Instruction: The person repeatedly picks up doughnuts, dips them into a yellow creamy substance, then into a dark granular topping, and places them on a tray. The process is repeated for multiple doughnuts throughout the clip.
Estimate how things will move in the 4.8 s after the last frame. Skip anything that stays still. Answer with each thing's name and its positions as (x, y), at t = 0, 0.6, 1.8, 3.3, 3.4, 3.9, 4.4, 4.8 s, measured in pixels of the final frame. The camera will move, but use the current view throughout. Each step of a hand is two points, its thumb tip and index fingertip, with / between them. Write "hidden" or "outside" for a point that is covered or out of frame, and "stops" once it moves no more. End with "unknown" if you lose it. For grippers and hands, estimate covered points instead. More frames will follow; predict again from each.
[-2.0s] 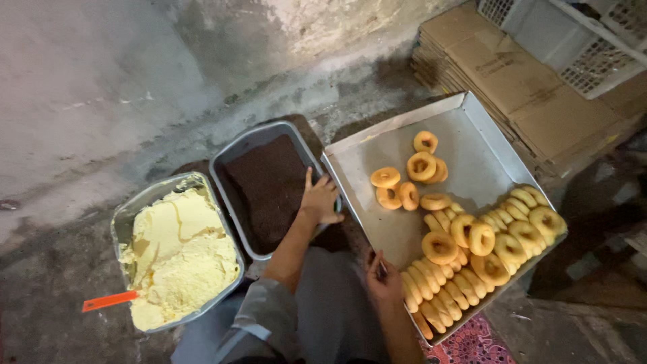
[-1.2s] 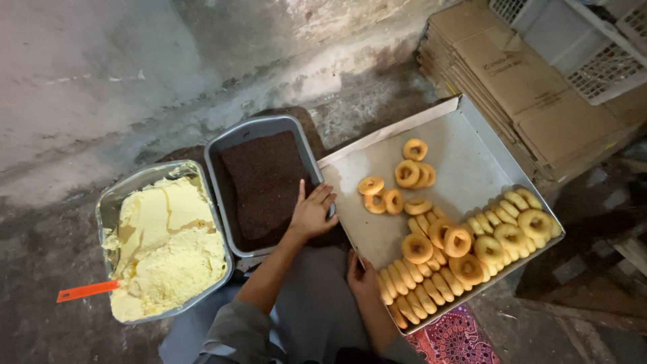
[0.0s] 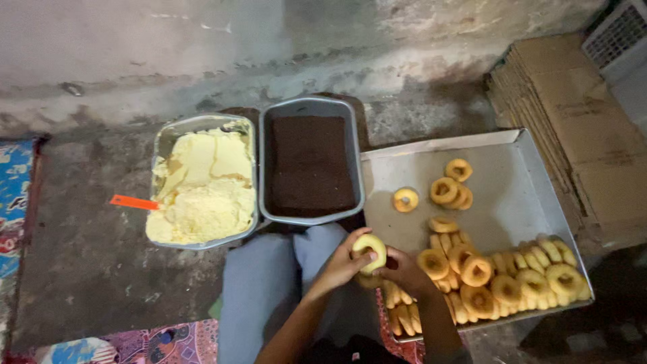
golden ring doughnut: (369, 251) (155, 280) (133, 250) (302, 179) (306, 179) (292, 151) (385, 157) (365, 166)
golden ring doughnut: (368, 262) (180, 274) (149, 261) (265, 157) (278, 157) (277, 155) (376, 160) (359, 170)
left hand: (373, 256)/(370, 233) (197, 271)/(198, 269) (164, 253)/(181, 237) (284, 166)/(277, 161) (290, 162)/(286, 157) (286, 163)/(297, 157) (294, 162)/(274, 146) (289, 167)/(272, 152)
right hand: (377, 271)/(371, 250) (205, 292)/(207, 279) (178, 255)/(171, 250) (313, 180)/(311, 175) (325, 179)/(321, 173) (295, 159)/(293, 151) (389, 160)/(393, 158) (367, 172)/(381, 169)

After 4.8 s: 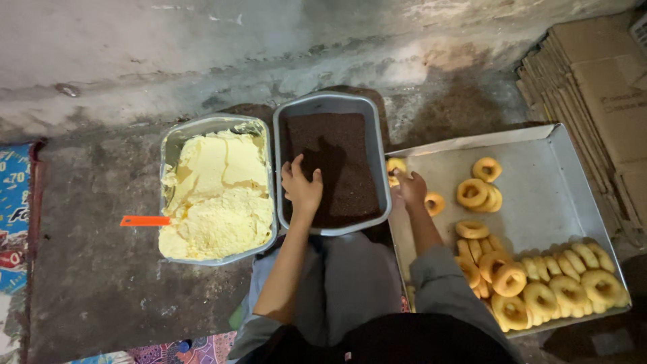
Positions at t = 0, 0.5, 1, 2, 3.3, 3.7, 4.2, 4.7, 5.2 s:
golden ring doughnut: (472, 192) (466, 195) (298, 217) (209, 260) (242, 248) (287, 216) (315, 166) (326, 183) (431, 173)
golden ring doughnut: (483, 197) (419, 201) (339, 206) (197, 248) (237, 228) (323, 187) (357, 184) (330, 174) (432, 166)
left hand: (319, 174)/(300, 157) (337, 177)/(337, 173) (295, 212)/(297, 207) (181, 268)/(194, 250) (213, 249)/(231, 234) (266, 217)/(281, 209) (313, 172)/(311, 166) (316, 181)/(327, 173) (326, 191)/(313, 178)
right hand: (397, 174)/(411, 170) (462, 195)/(503, 185) (356, 200)/(346, 198) (203, 265)/(192, 258) (233, 250)/(219, 244) (318, 200)/(312, 190) (370, 185)/(364, 179) (334, 179)/(349, 157) (438, 166)/(443, 165)

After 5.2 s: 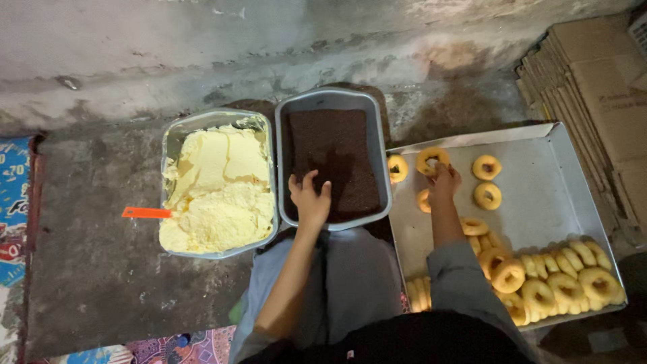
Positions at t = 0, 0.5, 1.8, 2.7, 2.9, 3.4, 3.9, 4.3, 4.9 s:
golden ring doughnut: (433, 161) (417, 159) stops
golden ring doughnut: (487, 196) (492, 192) (455, 196) (211, 264) (191, 261) (209, 256) (214, 252) (214, 256) (259, 228)
golden ring doughnut: (486, 167) (486, 167) (458, 184) (234, 232) (232, 184) (225, 200) (224, 207) (211, 246) (272, 214)
left hand: (328, 184)/(315, 171) (295, 199)/(289, 189) (273, 233)/(270, 227) (191, 260)/(193, 258) (204, 259)/(186, 262) (183, 268)/(199, 247) (188, 259)/(201, 242) (197, 255)/(210, 240) (246, 232)/(257, 218)
right hand: (439, 160)/(444, 160) (466, 175)/(490, 170) (463, 188)/(467, 189) (226, 249)/(224, 236) (221, 208)/(216, 200) (216, 224)/(208, 215) (216, 234)/(206, 229) (215, 262)/(203, 256) (279, 231)/(271, 220)

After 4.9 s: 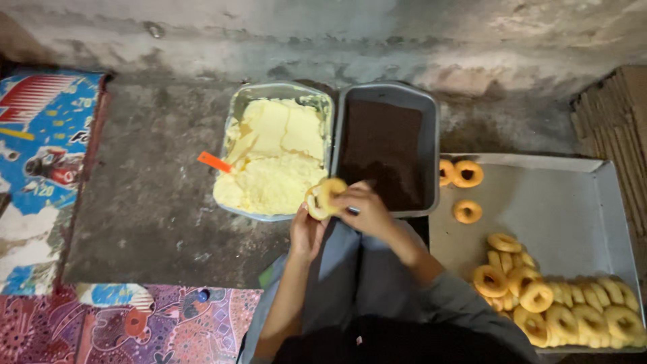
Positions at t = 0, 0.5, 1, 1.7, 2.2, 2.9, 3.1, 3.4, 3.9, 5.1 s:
golden ring doughnut: (317, 204) (373, 161) (388, 168) (510, 189) (501, 182) hidden hidden hidden hidden hidden
golden ring doughnut: (332, 194) (405, 176) (389, 162) (508, 184) (489, 174) stops
golden ring doughnut: (466, 211) (466, 211) (466, 211) (466, 211) (468, 217) (451, 235) (383, 261) (355, 271) (290, 264) (264, 221)
golden ring doughnut: (503, 243) (503, 243) (503, 243) (503, 243) (503, 243) (459, 232) (388, 251) (356, 255) (290, 262) (271, 193)
left hand: (307, 205)/(318, 194) (378, 161)/(374, 154) (377, 167)/(387, 162) (371, 181)/(363, 170) (359, 191)/(355, 180) (374, 243)/(390, 236) (363, 237)/(394, 237) (344, 252)/(361, 244) (273, 254)/(282, 235) (240, 223)/(257, 210)
right hand: (342, 210)/(338, 197) (427, 178)/(419, 171) (409, 164)/(417, 148) (520, 181)/(515, 178) (473, 212)/(487, 213) (459, 239)/(470, 226) (392, 272)/(403, 259) (360, 263)/(369, 245) (291, 273)/(287, 265) (272, 208)/(269, 200)

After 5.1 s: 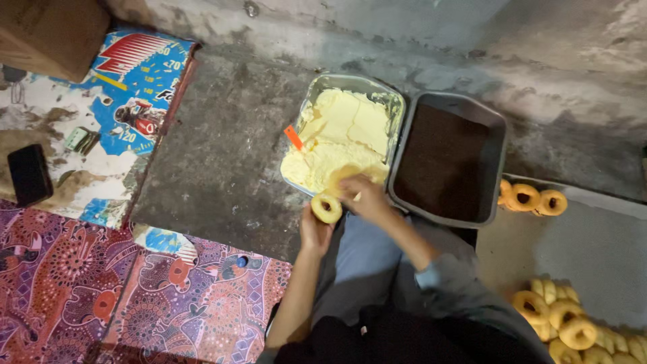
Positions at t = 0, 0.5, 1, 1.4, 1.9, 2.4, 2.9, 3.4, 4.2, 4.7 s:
golden ring doughnut: (326, 207) (330, 214) (361, 215) (420, 185) (429, 174) (469, 200) (505, 230) (502, 234) hidden hidden
golden ring doughnut: (344, 181) (336, 202) (370, 202) (449, 198) (460, 191) (470, 199) (499, 226) (492, 222) stops
golden ring doughnut: (531, 307) (531, 307) (531, 307) (531, 307) (531, 307) (531, 307) (531, 307) (537, 325) (578, 337) (403, 247)
golden ring doughnut: (577, 333) (577, 333) (577, 333) (577, 333) (577, 333) (577, 333) (577, 333) (577, 333) (591, 342) (448, 249)
left hand: (306, 203)/(323, 196) (312, 205)/(331, 197) (346, 211)/(359, 204) (417, 188)/(417, 188) (417, 172)/(424, 175) (454, 193)/(457, 194) (430, 205)/(421, 184) (396, 226)/(389, 211) (405, 241)/(402, 229) (411, 245)/(403, 237)
right hand: (344, 195)/(343, 188) (347, 211)/(342, 202) (376, 217)/(374, 208) (452, 199)/(451, 193) (475, 197)/(476, 187) (493, 204)/(490, 196) (508, 225)/(505, 228) (532, 301)/(548, 305) (585, 334)/(634, 348) (464, 252)/(464, 233)

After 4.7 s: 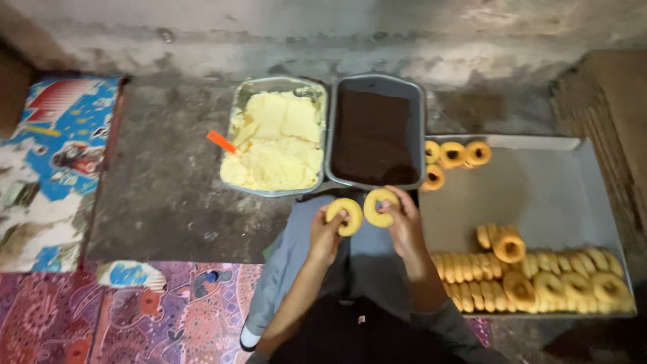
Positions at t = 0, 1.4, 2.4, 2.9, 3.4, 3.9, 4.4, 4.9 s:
golden ring doughnut: (344, 216) (256, 206) (265, 201) (321, 174) (355, 136) (360, 148) (363, 142) (388, 149)
golden ring doughnut: (381, 207) (279, 157) (271, 173) (377, 165) (389, 165) (374, 133) (402, 143) (395, 149)
left hand: (344, 210)/(338, 205) (245, 208)/(257, 197) (249, 204)/(263, 192) (313, 173)/(323, 171) (354, 144)/(350, 140) (351, 154)/(360, 149) (353, 146)/(361, 147) (373, 154)/(380, 153)
right hand: (384, 202)/(384, 187) (280, 171)/(272, 164) (273, 189)/(266, 177) (374, 162)/(371, 156) (404, 168)/(401, 163) (374, 148)/(373, 134) (399, 154)/(401, 141) (406, 150)/(403, 144)

